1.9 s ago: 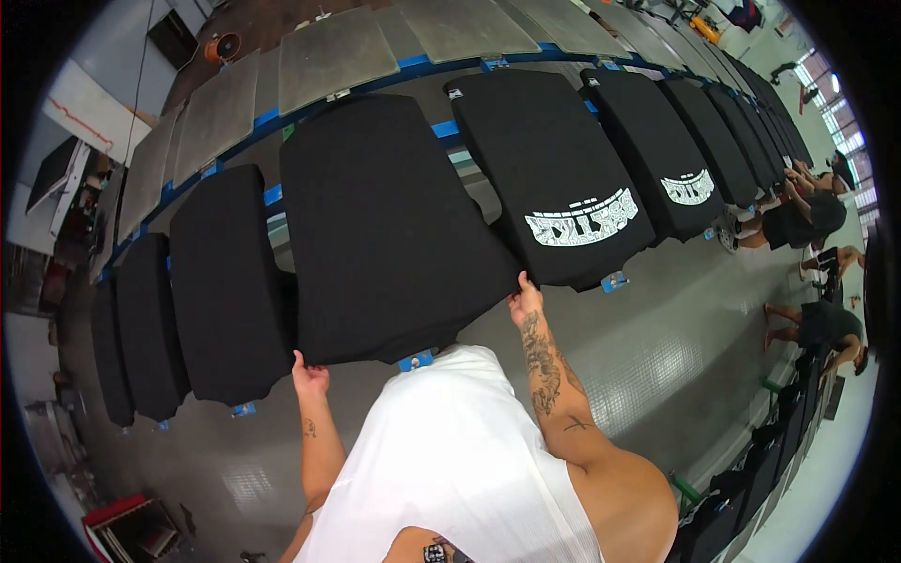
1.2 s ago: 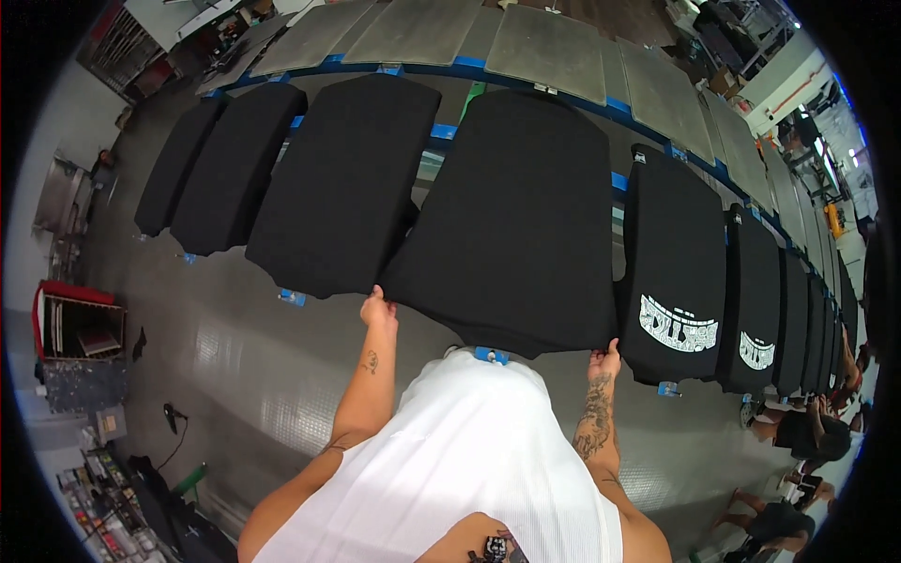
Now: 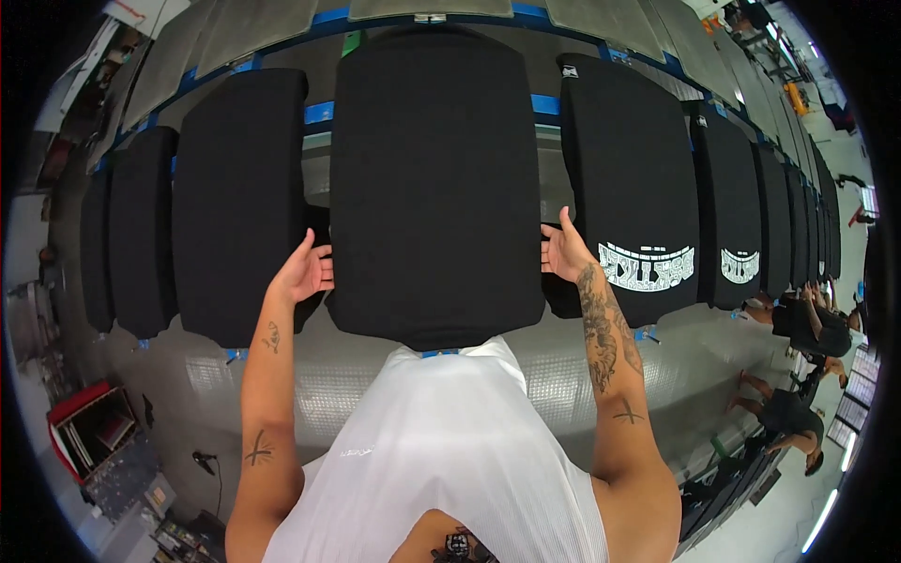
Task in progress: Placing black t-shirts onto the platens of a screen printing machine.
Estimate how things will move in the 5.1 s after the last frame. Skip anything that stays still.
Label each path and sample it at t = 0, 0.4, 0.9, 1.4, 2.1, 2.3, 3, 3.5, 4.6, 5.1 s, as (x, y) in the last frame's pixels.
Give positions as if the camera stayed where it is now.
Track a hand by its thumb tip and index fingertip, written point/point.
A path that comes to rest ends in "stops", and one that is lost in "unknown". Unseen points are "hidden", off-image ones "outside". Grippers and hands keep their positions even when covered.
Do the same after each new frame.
black t-shirt with white print: (632, 194) (632, 194) (632, 194) (632, 194) (632, 194) (632, 194) (632, 194) (632, 194) (630, 256) (600, 276)
left hand: (310, 228)/(348, 249) (313, 229)/(350, 249) (318, 127)/(350, 138) (325, 100)/(360, 115) (312, 65)/(311, 68) (365, 72)/(351, 61) (439, 282)/(426, 240) (425, 357)/(427, 338) (587, 375)/(580, 392) (555, 429)/(551, 442)
right hand: (567, 205)/(522, 227) (570, 211)/(525, 231) (553, 114)/(522, 131) (558, 88)/(519, 106) (516, 48)/(510, 55) (469, 77)/(482, 52) (430, 306)/(432, 257) (488, 364)/(485, 342) (649, 372)/(646, 373) (686, 225)/(697, 209)

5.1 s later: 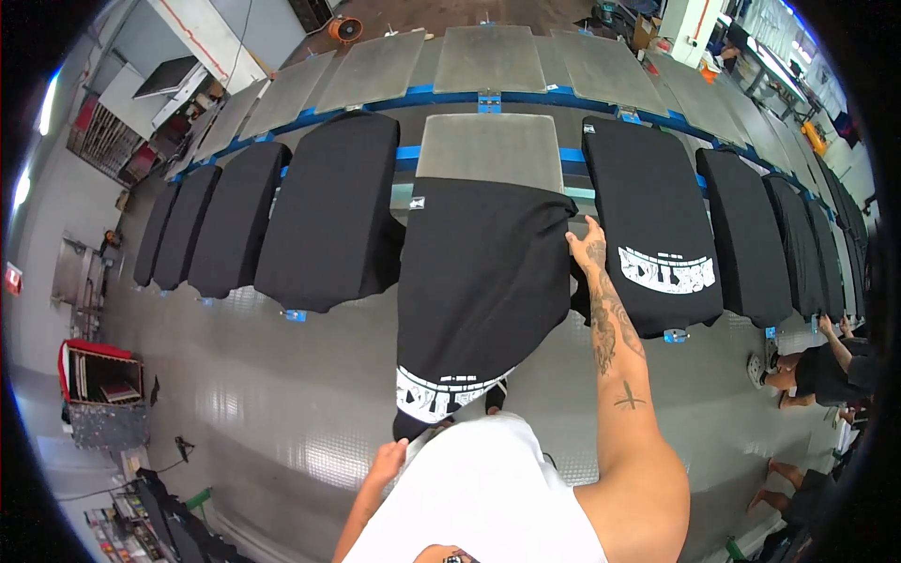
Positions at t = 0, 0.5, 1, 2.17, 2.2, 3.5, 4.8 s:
black t-shirt with white print: (476, 296) (458, 342) (374, 409) (429, 330) (430, 330) (439, 323) (431, 294)
left hand: (404, 440)/(403, 457) (334, 468)/(330, 483) (341, 421)/(317, 385) (396, 338)/(384, 353) (398, 336)/(384, 352) (398, 359)/(386, 379) (403, 372)/(394, 395)
right hand: (572, 233)/(587, 215) (552, 261)/(576, 241) (395, 423)/(415, 424) (557, 316)/(557, 323) (557, 318)/(557, 325) (564, 200)/(564, 207) (484, 138)/(504, 137)

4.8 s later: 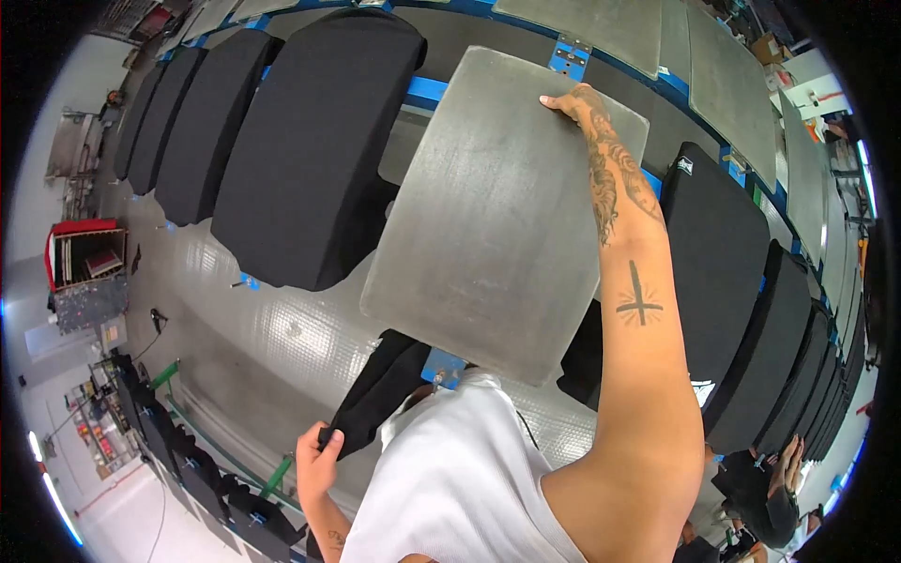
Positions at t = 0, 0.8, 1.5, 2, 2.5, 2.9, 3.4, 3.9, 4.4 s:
black t-shirt with white print: (377, 391) (375, 381) (373, 390) (377, 416) (342, 408) (333, 361) (343, 332) (356, 355) (349, 392)
left hand: (340, 430)/(329, 446) (341, 425)/(331, 440) (341, 411)/(334, 416) (326, 419)/(318, 411) (281, 385)/(277, 378) (287, 380)/(284, 378) (296, 374)/(291, 381) (308, 384)/(303, 388) (315, 406)/(309, 404)
right hand: (543, 99)/(571, 105) (551, 105)/(554, 100) (577, 331)/(573, 330) (541, 491)/(551, 488) (560, 364)/(564, 362) (560, 151)/(563, 150) (566, 111)/(567, 110) (587, 127)/(588, 131) (565, 349)/(558, 348)

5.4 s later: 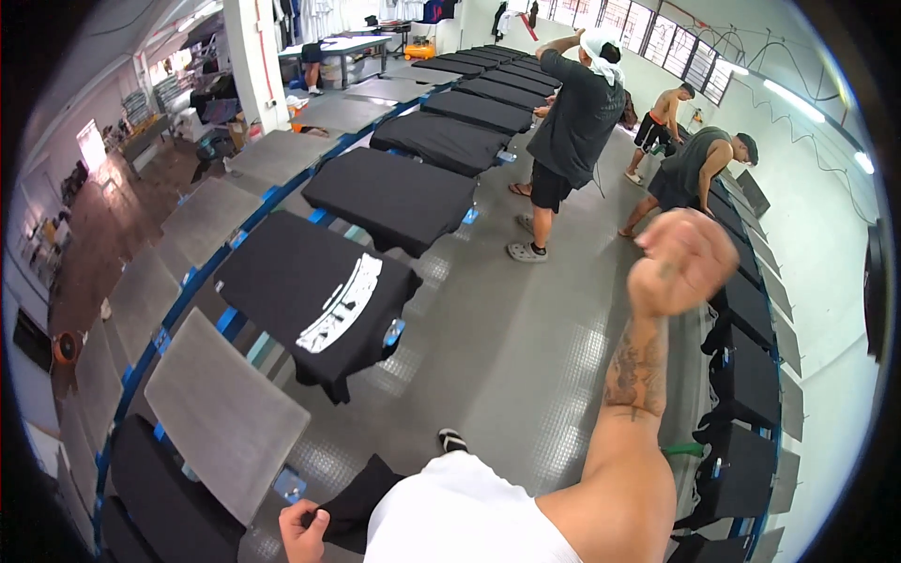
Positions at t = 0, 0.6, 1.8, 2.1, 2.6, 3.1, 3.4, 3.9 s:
black t-shirt with white print: (359, 507) (438, 398) (352, 537) (336, 555) (271, 557) (316, 511) (347, 497) (258, 437)
left hand: (323, 510)/(317, 516) (406, 421)/(398, 432) outside outside unknown
right hand: (683, 224)/(688, 215) (527, 241)/(530, 252) (364, 547)/(369, 537) outside/(372, 560) (390, 432)/(383, 397) (341, 413)/(334, 400) (364, 428)/(365, 424) (239, 318)/(246, 317)

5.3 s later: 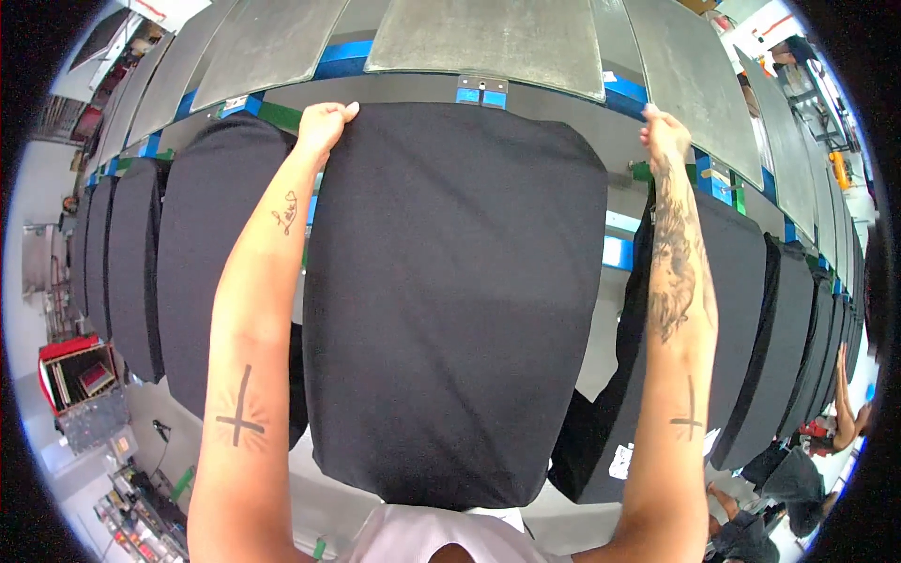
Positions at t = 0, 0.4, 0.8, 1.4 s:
left hand: (356, 106)/(353, 121) (341, 108)/(345, 117) (328, 149)/(325, 152) (317, 419)/(327, 426)
right hand: (647, 104)/(644, 117) (604, 121)/(606, 136) (607, 168)/(602, 167) (555, 447)/(549, 454)

